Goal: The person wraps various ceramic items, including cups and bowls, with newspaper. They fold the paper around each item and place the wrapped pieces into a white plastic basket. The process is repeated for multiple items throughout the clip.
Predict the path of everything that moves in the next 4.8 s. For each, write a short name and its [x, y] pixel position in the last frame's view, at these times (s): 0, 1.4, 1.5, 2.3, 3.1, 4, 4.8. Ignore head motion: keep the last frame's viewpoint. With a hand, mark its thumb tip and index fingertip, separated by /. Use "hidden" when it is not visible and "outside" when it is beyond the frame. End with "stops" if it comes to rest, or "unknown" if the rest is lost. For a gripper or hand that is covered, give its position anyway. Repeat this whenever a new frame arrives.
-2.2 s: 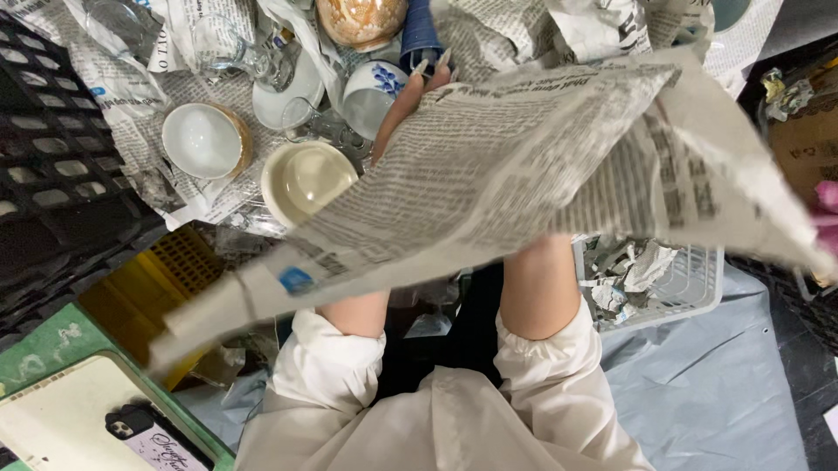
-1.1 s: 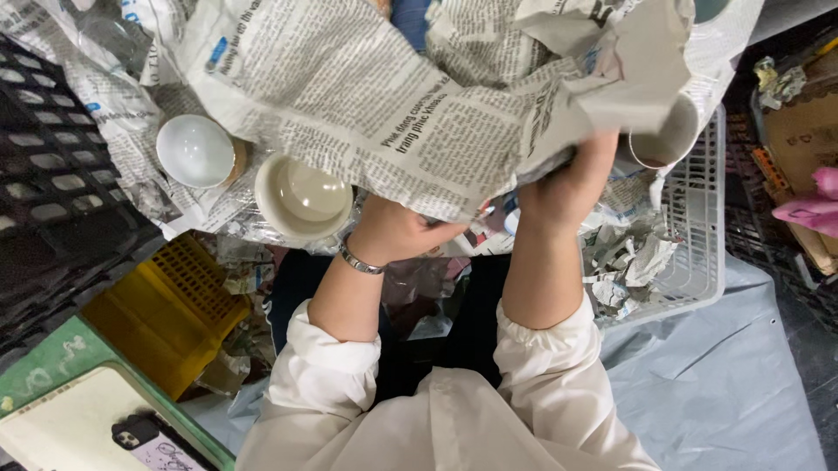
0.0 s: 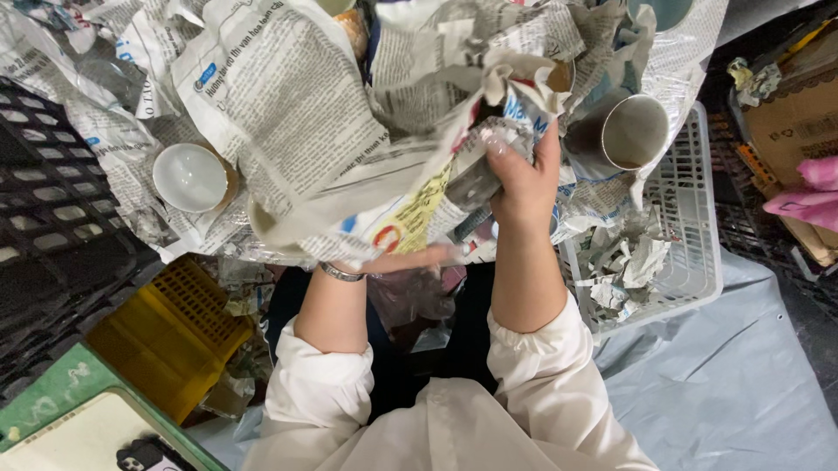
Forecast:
large newspaper sheet: [439, 183] [533, 143] [533, 143] [543, 130] [492, 120] [484, 108] [493, 104]
torn newspaper piece: [281, 111] [342, 95] [343, 96] [366, 89] [350, 50] [336, 37] [336, 37]
left hand: [431, 226]/[413, 150] [434, 212]/[431, 181] [426, 210]/[422, 178] [394, 189]/[397, 163] [441, 241]/[418, 140] [451, 205]/[436, 146] [415, 188]/[413, 146]
right hand: [496, 143]/[526, 89] [567, 129]/[580, 90] [574, 134]/[586, 96] [606, 125]/[610, 86] [582, 114]/[554, 90] [570, 116]/[578, 83] [577, 109]/[577, 82]

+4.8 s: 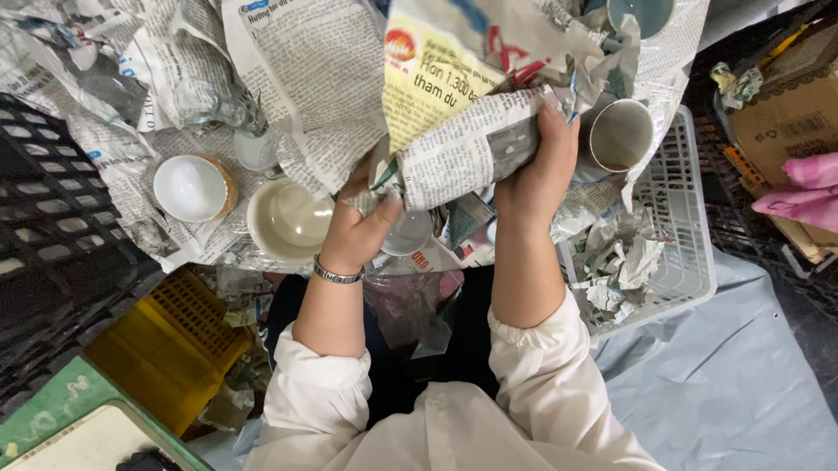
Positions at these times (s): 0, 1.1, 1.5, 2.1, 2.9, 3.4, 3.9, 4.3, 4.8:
large newspaper sheet: [471, 111] [509, 129] [490, 126] [503, 105] [466, 121] [476, 130] [527, 157] [526, 226] [532, 275]
left hand: [399, 195]/[396, 155] [288, 160]/[286, 146] [449, 233]/[402, 185] [441, 199]/[416, 161] [428, 219]/[441, 199] [406, 196]/[435, 189] [413, 198]/[454, 198] [412, 196]/[438, 183] [423, 205]/[450, 208]
right hand: [554, 113]/[552, 86] [597, 122]/[588, 89] [591, 130]/[564, 92] [605, 145]/[595, 103] [572, 132]/[558, 106] [599, 189]/[594, 158] [616, 209]/[620, 179] [612, 236]/[621, 205] [616, 256]/[630, 226]

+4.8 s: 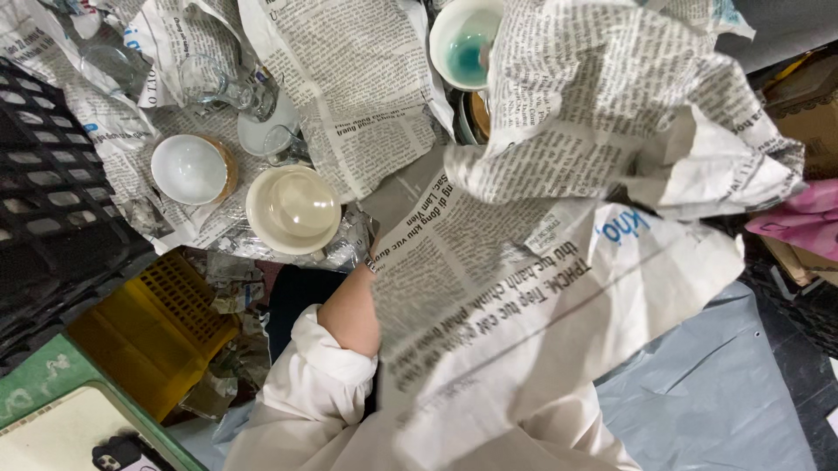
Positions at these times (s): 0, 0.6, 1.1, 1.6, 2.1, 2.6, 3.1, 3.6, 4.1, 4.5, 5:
large newspaper sheet: [537, 288] [586, 232] [653, 141] [687, 142] [681, 128] [696, 151] [651, 228] [468, 397] [475, 436] [487, 450] [446, 391]
tall clear drinking glass: hidden hidden [431, 151] outside outside outside outside hidden hidden hidden hidden
left hand: [433, 208]/[460, 214] [413, 174]/[439, 184] [348, 186]/[373, 207] outside outside outside outside outside/[395, 380] outside/[487, 451] [473, 463]/[510, 462] [452, 377]/[452, 345]
right hand: [622, 275]/[638, 246] [673, 272]/[701, 238] [764, 237]/[801, 201] [769, 227]/[803, 208] [766, 215]/[804, 194] [761, 202]/[798, 177] [772, 206]/[810, 175] [588, 334]/[588, 312] [516, 422]/[569, 406] outside [484, 444]/[507, 424]

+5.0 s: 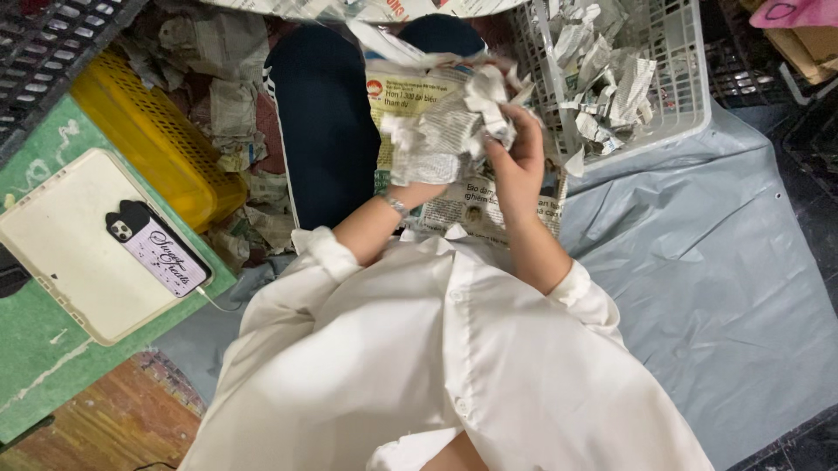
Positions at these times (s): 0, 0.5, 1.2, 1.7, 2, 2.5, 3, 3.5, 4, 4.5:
large newspaper sheet: [452, 137] [451, 138] [463, 135] [459, 138] [461, 135] [475, 145] [475, 143] [473, 131] [474, 132] [471, 142]
left hand: [463, 159]/[461, 128] [434, 140]/[431, 117] [451, 135]/[453, 99] [479, 202]/[493, 141] [477, 205]/[497, 149] [476, 203]/[492, 135] [475, 203]/[494, 137] [477, 207]/[500, 147] [492, 189]/[497, 126] [469, 159]/[468, 101]
right hand: [487, 142]/[507, 103] [491, 144]/[500, 121] [519, 156]/[526, 131] [527, 145]/[534, 129] [546, 125]/[554, 95] [560, 135]/[562, 108] [558, 132]/[560, 117] [551, 117]/[571, 87] [553, 116]/[580, 75] [560, 133]/[559, 127]

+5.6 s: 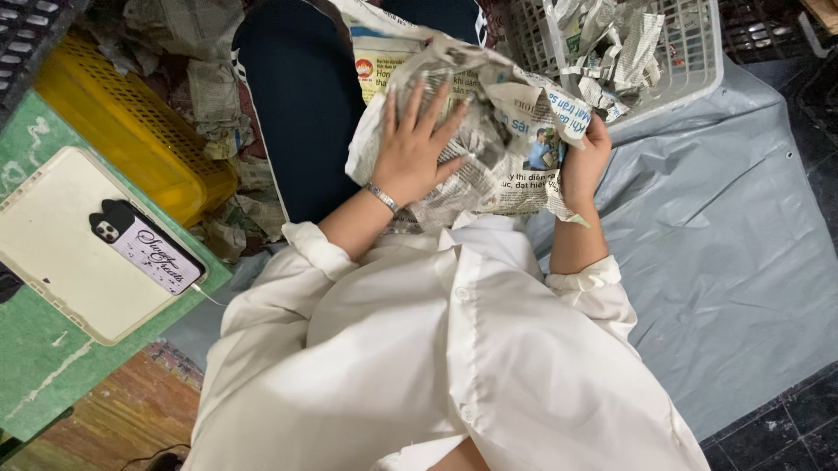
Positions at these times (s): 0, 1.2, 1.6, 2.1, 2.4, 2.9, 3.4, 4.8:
large newspaper sheet: [471, 131] [482, 129] [484, 130] [488, 142] [470, 111] [443, 107] [434, 114] [415, 103]
left hand: [467, 159]/[463, 102] [490, 168]/[493, 120] [496, 156]/[486, 85] [490, 148]/[472, 84] [491, 142]/[484, 74] [479, 142]/[473, 84] [437, 134]/[423, 89] [442, 210]/[421, 124]
right hand: [567, 121]/[569, 110] [576, 142]/[570, 140] [585, 148]/[580, 141] [604, 147]/[597, 126] [615, 125]/[560, 125] [466, 119]/[474, 69] [455, 119]/[464, 67] [423, 59]/outside

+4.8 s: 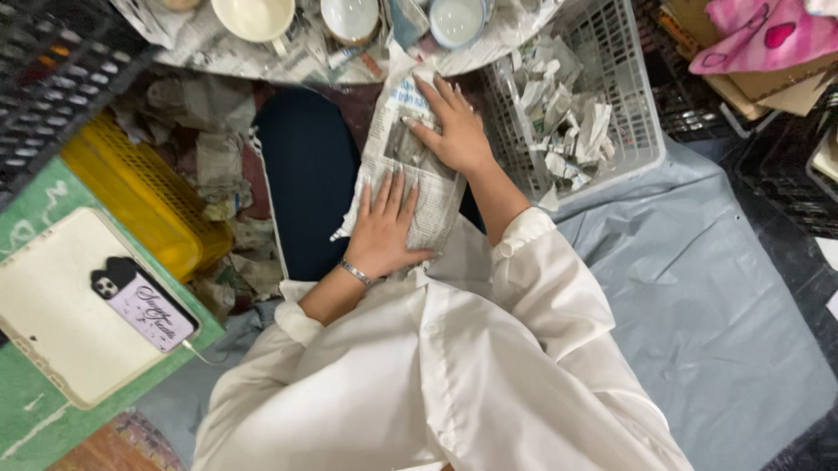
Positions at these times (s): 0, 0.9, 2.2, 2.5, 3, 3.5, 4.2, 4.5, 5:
large newspaper sheet: [409, 164] [428, 156] [447, 161] [452, 173] [458, 188] [451, 172] [443, 180] [449, 194] [447, 200]
left hand: [434, 256]/[414, 181] [447, 215]/[449, 184] [446, 210]/[447, 175] [440, 209]/[437, 162] [428, 212]/[440, 166] [433, 209]/[436, 175] [437, 256]/[450, 204] [422, 266]/[435, 214] [401, 229]/[426, 205]
right hand: [415, 128]/[423, 84] [473, 171]/[469, 155] [451, 235]/[445, 202] [482, 245]/[477, 206] [450, 262]/[424, 243] [411, 253]/[407, 229] [484, 217]/[457, 201] [493, 230]/[478, 210] [472, 254]/[473, 212]

